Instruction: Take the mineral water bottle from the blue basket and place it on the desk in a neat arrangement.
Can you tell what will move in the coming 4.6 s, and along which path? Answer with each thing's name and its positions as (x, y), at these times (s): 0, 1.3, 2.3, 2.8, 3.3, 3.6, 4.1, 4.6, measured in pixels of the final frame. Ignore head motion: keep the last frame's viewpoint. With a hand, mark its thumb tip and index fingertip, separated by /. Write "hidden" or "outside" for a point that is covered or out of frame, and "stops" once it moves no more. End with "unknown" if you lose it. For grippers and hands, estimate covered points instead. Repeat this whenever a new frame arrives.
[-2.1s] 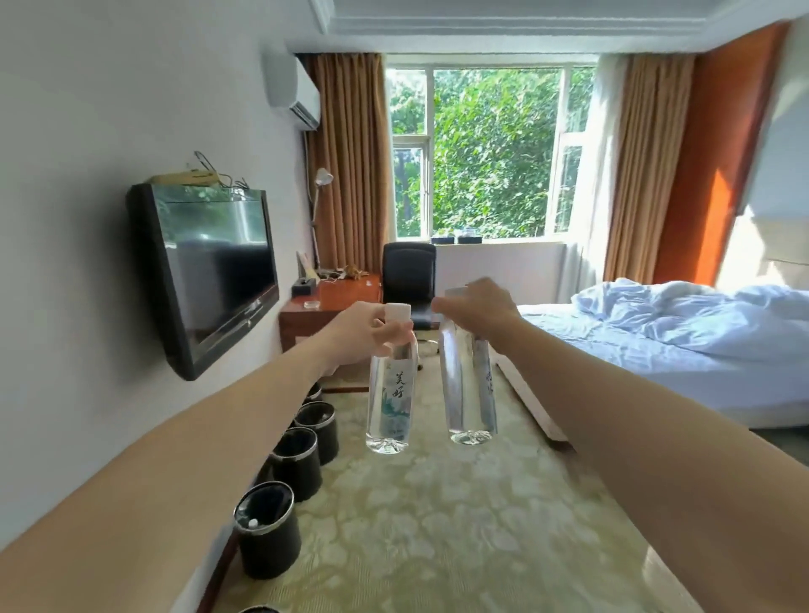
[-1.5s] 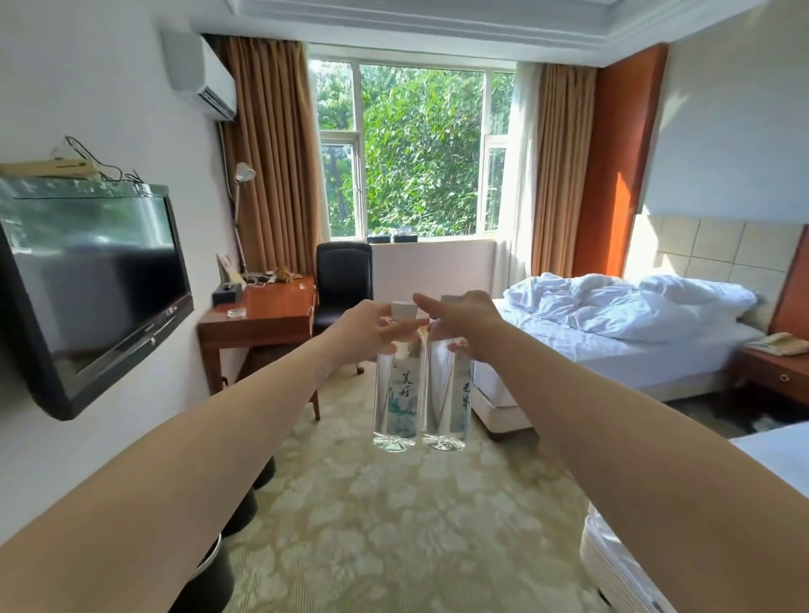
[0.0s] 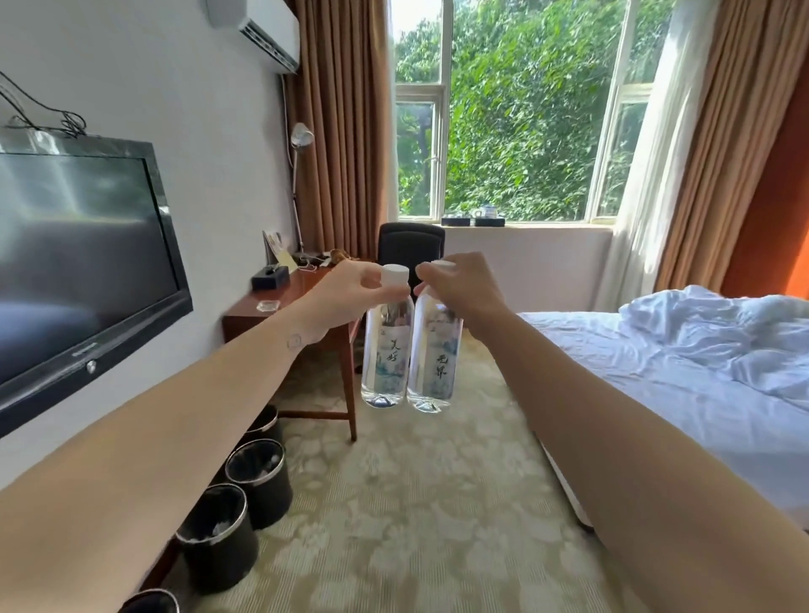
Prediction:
clear water bottle with white cap: (387, 339) (365, 264) (340, 254) (307, 250) (275, 259) (254, 269) (245, 282) (242, 282)
clear water bottle with white cap: (435, 344) (388, 262) (351, 248) (316, 247) (282, 255) (261, 265) (250, 276) (248, 276)
left hand: (413, 290)/(411, 291) (379, 244)/(367, 239) (342, 238)/(335, 233) (307, 237)/(301, 234) (272, 248)/(267, 247) (252, 260)/(247, 258) (240, 273)/(237, 272) (238, 274)/(232, 271)
right hand: (421, 271)/(424, 289) (372, 232)/(375, 238) (336, 232)/(338, 235) (304, 235)/(306, 238) (269, 248)/(270, 248) (249, 259)/(250, 259) (237, 272)/(240, 271) (237, 274)/(236, 271)

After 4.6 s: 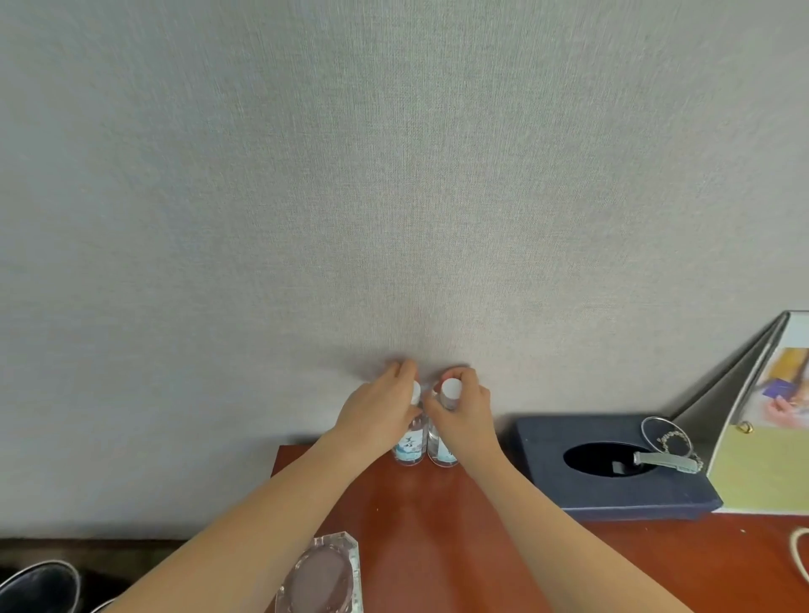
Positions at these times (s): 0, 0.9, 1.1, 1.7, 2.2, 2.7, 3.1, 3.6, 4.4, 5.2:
clear water bottle with white cap: (410, 431) (401, 429) (401, 429) (401, 429) (401, 429) (405, 434) (377, 439) (365, 437) (361, 443) outside
clear water bottle with white cap: (444, 432) (431, 430) (430, 439) (424, 441) (424, 439) (441, 445) (414, 456) (399, 451) (396, 456) outside
glass ashtray: (320, 578) (334, 571) (338, 533) (314, 475) (304, 481) (307, 484) (307, 484) (307, 484) (307, 484) hidden
left hand: (419, 401)/(411, 380) (311, 610)/(356, 508) (320, 576)/(358, 484) (296, 504)/(341, 433) (344, 490)/(357, 411) (422, 400)/(416, 374) (388, 396)/(384, 373) (375, 399)/(372, 371) (368, 403)/(369, 357) unknown
right hand: (424, 396)/(437, 384) (404, 413)/(406, 386) (407, 412)/(408, 388) (407, 404)/(414, 393) (406, 404)/(412, 391) (442, 401)/(444, 379) (410, 401)/(424, 378) (396, 395)/(404, 369) (397, 390)/(403, 355) unknown

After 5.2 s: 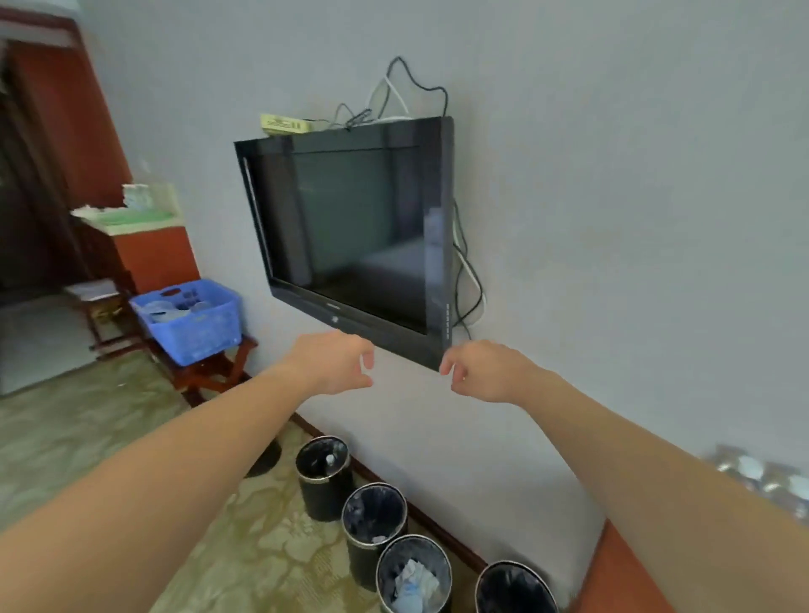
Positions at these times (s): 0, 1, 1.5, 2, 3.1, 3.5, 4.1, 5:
left hand: (378, 379)/(373, 365) outside outside outside (27, 267)/(33, 265) (66, 259)/(74, 258) (136, 257)/(144, 257) (197, 291)/(204, 292)
right hand: (458, 380)/(441, 372) (66, 366)/(66, 349) (44, 340)/(48, 326) outside/(4, 294) (87, 267)/(91, 262) (102, 267)/(107, 264) (152, 264)/(159, 262) (194, 295)/(201, 294)

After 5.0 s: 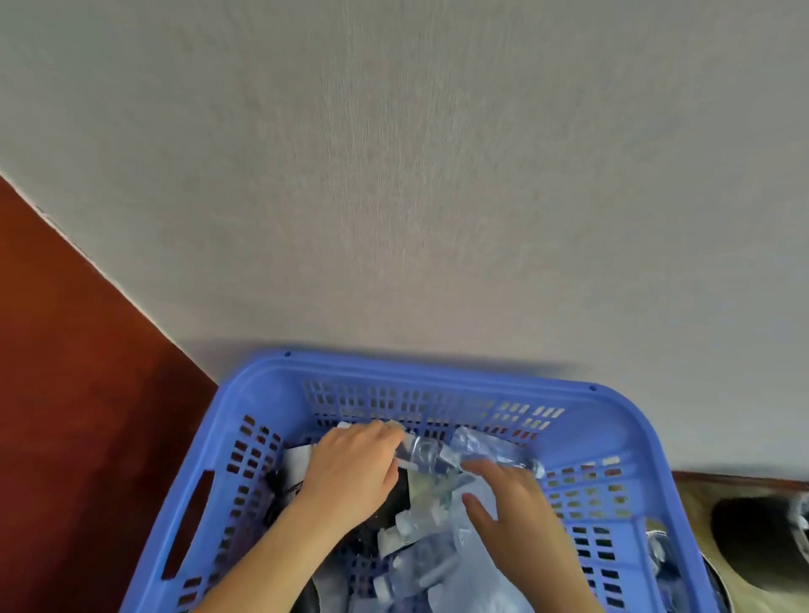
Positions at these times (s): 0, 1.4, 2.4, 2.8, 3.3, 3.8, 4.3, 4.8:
clear water bottle with white cap: (411, 449) (375, 462) (409, 504) (407, 481) (465, 371) hidden hidden hidden
clear water bottle with white cap: (439, 508) (439, 508) (432, 488) (442, 448) (607, 363) hidden hidden hidden
left hand: (399, 447)/(409, 424) (351, 461)/(374, 433) (402, 531)/(424, 473) (419, 506)/(412, 457) (435, 310)/(496, 352) unknown
right hand: (457, 485)/(453, 453) (432, 467)/(427, 434) (443, 477)/(413, 455) (429, 463)/(442, 427) (656, 275)/(564, 286) unknown

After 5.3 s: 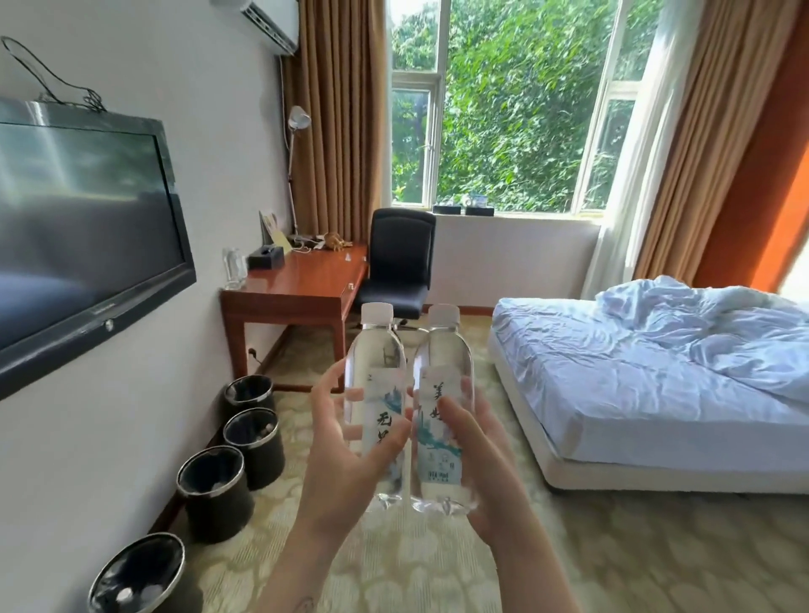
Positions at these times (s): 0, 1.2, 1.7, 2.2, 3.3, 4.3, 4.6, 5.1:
clear water bottle with white cap: (375, 404) (440, 253) (407, 227) (399, 219) (340, 209) (283, 227) (266, 237) (242, 260)
clear water bottle with white cap: (444, 408) (455, 259) (420, 233) (407, 224) (346, 210) (287, 227) (270, 240) (246, 261)
left hand: (416, 432)/(352, 359) (453, 255)/(430, 242) (418, 228)/(396, 219) (409, 218)/(391, 211) (348, 210)/(331, 203) (289, 227)/(274, 222) (272, 239)/(257, 233) (251, 261)/(234, 258)
right hand: (431, 402)/(431, 374) (460, 247)/(452, 255) (424, 224)/(418, 230) (410, 215)/(405, 220) (348, 204)/(343, 207) (288, 220)/(283, 223) (271, 232)/(267, 235) (249, 255)/(244, 256)

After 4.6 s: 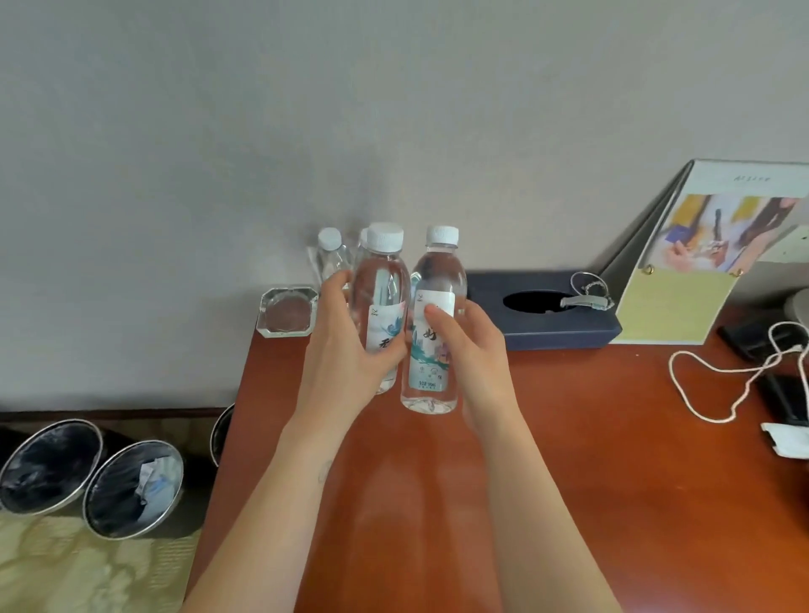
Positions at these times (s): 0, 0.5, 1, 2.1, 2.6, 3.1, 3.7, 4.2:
clear water bottle with white cap: (380, 310) (345, 288) (336, 298) (333, 301) (408, 304) (415, 271) stops
clear water bottle with white cap: (435, 321) (384, 289) (376, 293) (368, 299) (441, 294) (449, 275) (447, 267) (443, 267)
left hand: (411, 334)/(357, 271) (369, 308)/(325, 265) (359, 316)/(321, 276) (342, 288)/(336, 268) (421, 290)/(413, 272) (428, 252)/(411, 224) (405, 237)/(418, 223) (410, 241)/(419, 222)
right hand: (428, 310)/(428, 301) (376, 292)/(384, 280) (370, 309)/(380, 279) (369, 286)/(369, 259) (445, 278)/(442, 252) (450, 258)/(455, 237) (449, 252)/(446, 232) (447, 249)/(438, 231)

